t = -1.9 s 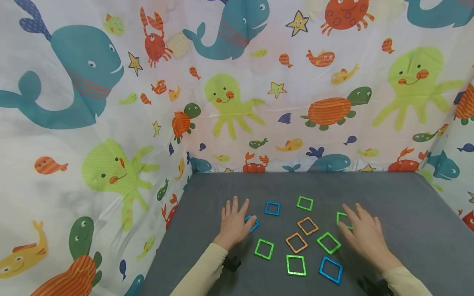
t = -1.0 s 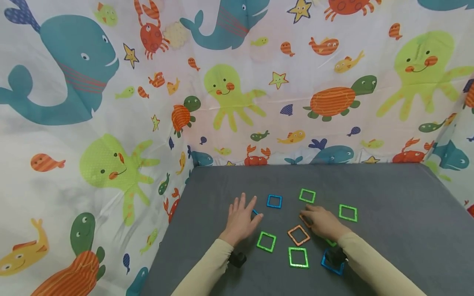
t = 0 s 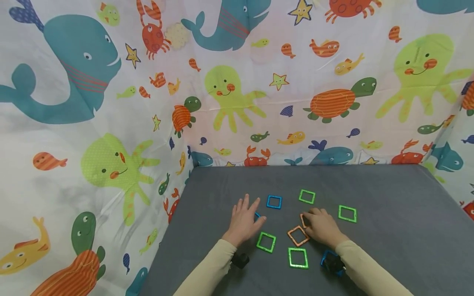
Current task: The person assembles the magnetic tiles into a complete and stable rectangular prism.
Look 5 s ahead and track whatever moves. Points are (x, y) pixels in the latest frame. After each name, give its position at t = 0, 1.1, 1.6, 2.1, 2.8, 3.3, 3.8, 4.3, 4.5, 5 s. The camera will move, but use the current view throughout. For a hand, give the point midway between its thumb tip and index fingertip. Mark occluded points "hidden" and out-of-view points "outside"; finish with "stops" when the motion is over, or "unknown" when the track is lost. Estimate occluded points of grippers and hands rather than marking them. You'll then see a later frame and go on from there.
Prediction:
orange square magnetic tile: (298, 236) (298, 236) (291, 229) (288, 223) stops
left hand: (263, 207) (302, 235) (293, 229) (292, 223) (292, 223) (291, 224) (291, 224) (292, 224) (290, 221) (259, 209)

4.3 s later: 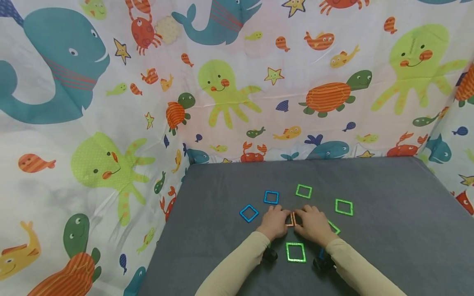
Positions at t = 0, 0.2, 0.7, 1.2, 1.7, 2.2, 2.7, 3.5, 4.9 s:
blue square magnetic tile: (249, 213) (249, 213) (249, 213) (249, 213) (250, 213) (258, 211) (272, 212) (276, 213) (276, 215)
left hand: (289, 219) (288, 216) (256, 205) (253, 210) (253, 211) (262, 206) (276, 209) (280, 211) (279, 213)

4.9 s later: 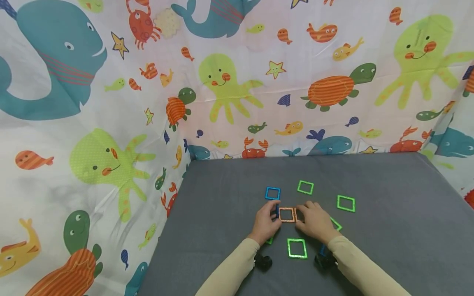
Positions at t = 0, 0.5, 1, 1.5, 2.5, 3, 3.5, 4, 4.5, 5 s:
green square magnetic tile: (346, 203) (346, 203) (346, 203) (346, 203) (346, 202) (345, 203) (343, 202) (339, 201) (334, 195) (310, 191)
right hand: (298, 214) (298, 213) (299, 212) (305, 208) (343, 204) (342, 204) (340, 202) (336, 201) (333, 194) (310, 189)

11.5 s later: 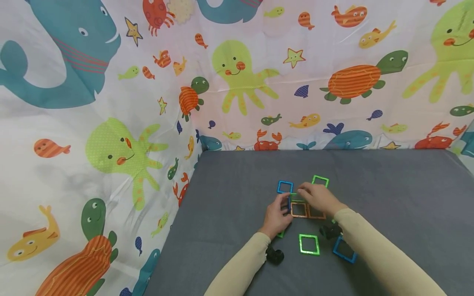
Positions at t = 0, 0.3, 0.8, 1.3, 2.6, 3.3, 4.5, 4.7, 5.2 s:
green square magnetic tile: (320, 183) (319, 182) (319, 183) (320, 184) (321, 190) (323, 188) (316, 197) stops
right hand: (299, 189) (310, 183) (317, 183) (318, 187) (321, 190) (327, 184) (319, 191) stops

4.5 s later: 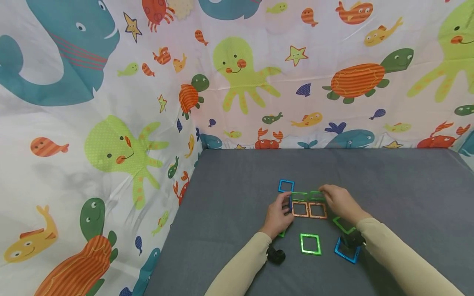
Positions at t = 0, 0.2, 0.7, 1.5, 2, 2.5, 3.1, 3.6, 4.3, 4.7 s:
orange square magnetic tile: (300, 209) (300, 209) (300, 209) (300, 209) (300, 209) (300, 209) (301, 209) (303, 206) (306, 201) (307, 198)
blue square magnetic tile: (290, 204) (290, 203) (291, 204) (290, 204) (290, 204) (290, 204) (291, 204) (294, 199) (300, 191) (304, 187)
green square magnetic tile: (300, 197) (300, 197) (300, 197) (300, 197) (300, 197) (299, 197) (300, 197) (305, 194) (312, 191) (316, 191)
green square magnetic tile: (317, 197) (316, 197) (317, 197) (316, 198) (316, 198) (317, 198) (318, 198) (323, 197) (327, 202) (325, 206)
left hand: (293, 201) (293, 201) (292, 201) (292, 201) (292, 201) (292, 201) (292, 201) (292, 200) (295, 195) (297, 191)
right hand: (321, 191) (320, 192) (319, 192) (319, 193) (317, 195) (319, 197) (321, 197) (326, 197) (324, 204) (326, 197)

